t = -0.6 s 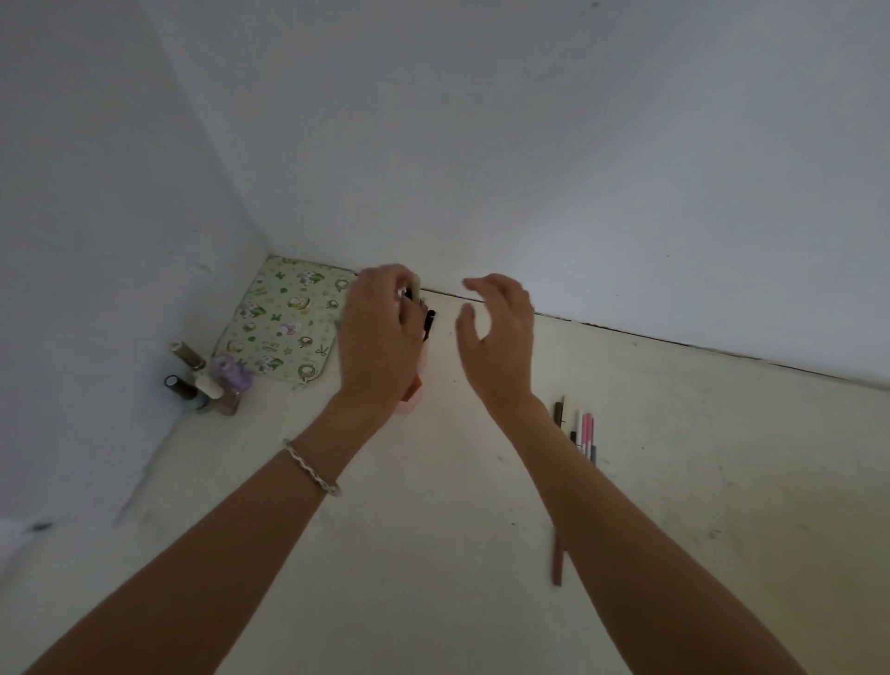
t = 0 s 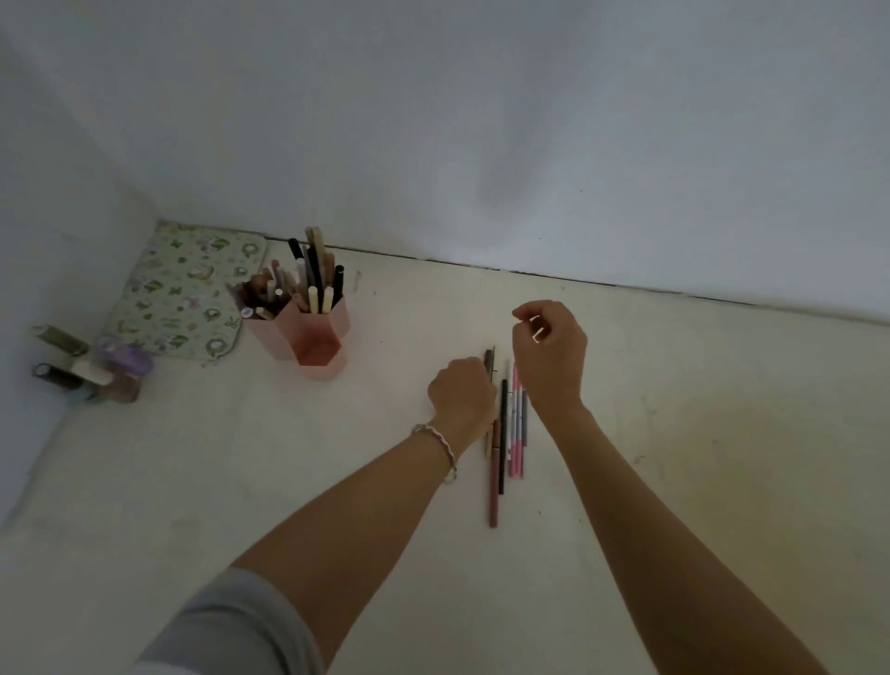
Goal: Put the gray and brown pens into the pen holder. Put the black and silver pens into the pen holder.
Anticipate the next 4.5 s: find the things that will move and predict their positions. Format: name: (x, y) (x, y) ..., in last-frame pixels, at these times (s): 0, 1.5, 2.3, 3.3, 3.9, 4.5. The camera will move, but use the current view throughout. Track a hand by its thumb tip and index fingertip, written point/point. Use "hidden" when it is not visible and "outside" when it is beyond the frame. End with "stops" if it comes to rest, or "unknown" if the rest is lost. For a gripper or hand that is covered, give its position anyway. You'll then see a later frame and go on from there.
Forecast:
beige pen: (494, 394) (412, 265) (340, 280) (340, 280) (340, 280) hidden
black pen: (502, 437) (502, 437) (502, 437) (443, 341) hidden hidden
silver pen: (524, 415) (524, 415) (524, 415) (534, 439) (408, 265) (324, 289)
left hand: (481, 375)/(474, 380) (317, 262)/(309, 225) (423, 329)/(425, 315) (440, 294)/(434, 273) (293, 254)/(290, 251) (295, 328)/(290, 330)
right hand: (527, 330)/(516, 315) (437, 228)/(440, 199) (476, 250)/(470, 207) (534, 378)/(536, 374) (432, 237)/(440, 200) (399, 285)/(388, 240)

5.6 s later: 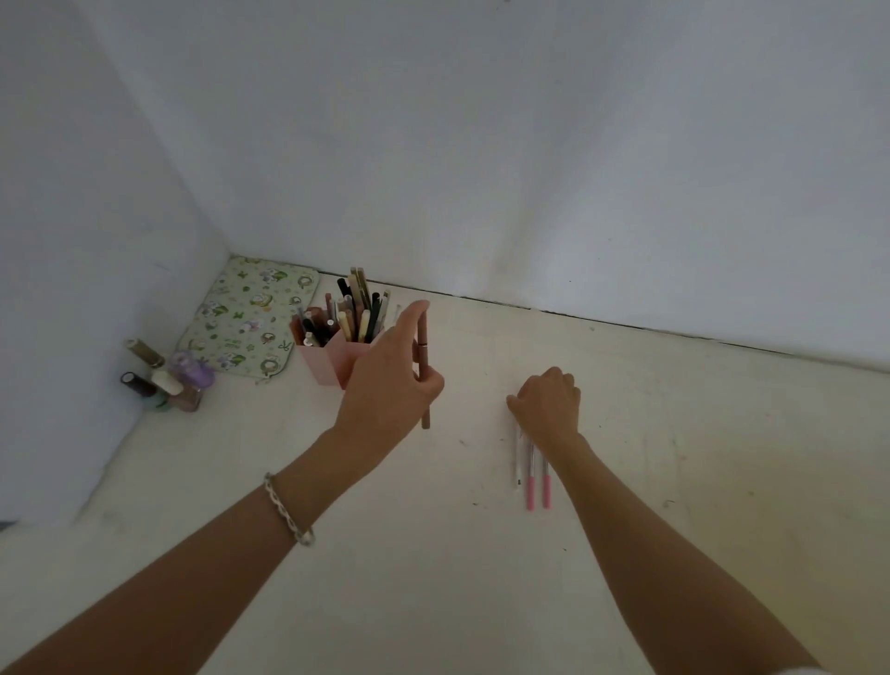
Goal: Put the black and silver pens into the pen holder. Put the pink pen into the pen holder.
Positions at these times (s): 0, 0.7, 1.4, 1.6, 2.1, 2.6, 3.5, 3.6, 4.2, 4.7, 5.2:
pink hexagonal pen holder: (331, 360) (331, 360) (331, 360) (331, 360) (331, 360) (331, 360) (331, 360) (331, 360) (331, 360) (331, 360) (335, 343)
brown pen: (424, 366) (332, 259) hidden hidden hidden hidden hidden hidden hidden hidden hidden
white pen: (519, 452) (487, 359) (419, 294) (383, 302) (372, 329) (372, 329) (372, 329) (372, 329) (372, 329) hidden hidden
pink and silver pen: (530, 473) (530, 473) (530, 473) (530, 473) (530, 473) (649, 413) (570, 373) (568, 366) (323, 251) (326, 273) (328, 287)
pink and silver pen: (545, 477) (545, 477) (545, 477) (545, 477) (545, 477) (545, 477) (698, 378) (664, 373) (430, 281) (359, 303) (363, 299)
left hand: (432, 371)/(430, 301) (342, 267)/(322, 220) (350, 296)/(349, 284) (318, 274)/(315, 231) (479, 368)/(491, 348) (631, 438)/(626, 423) (517, 406)/(513, 395) (520, 386)/(520, 353) (342, 288)/(339, 257) (299, 304)/(293, 274) (325, 313)/(302, 290)
right hand: (518, 396)/(527, 404) (511, 314)/(511, 318) (446, 275)/(453, 264) (411, 283)/(415, 272) (514, 355)/(501, 329) (670, 419)/(663, 394) (665, 425)/(666, 391) (635, 407)/(629, 385) (447, 286)/(480, 245) (385, 316)/(377, 297) (357, 370)/(367, 370)

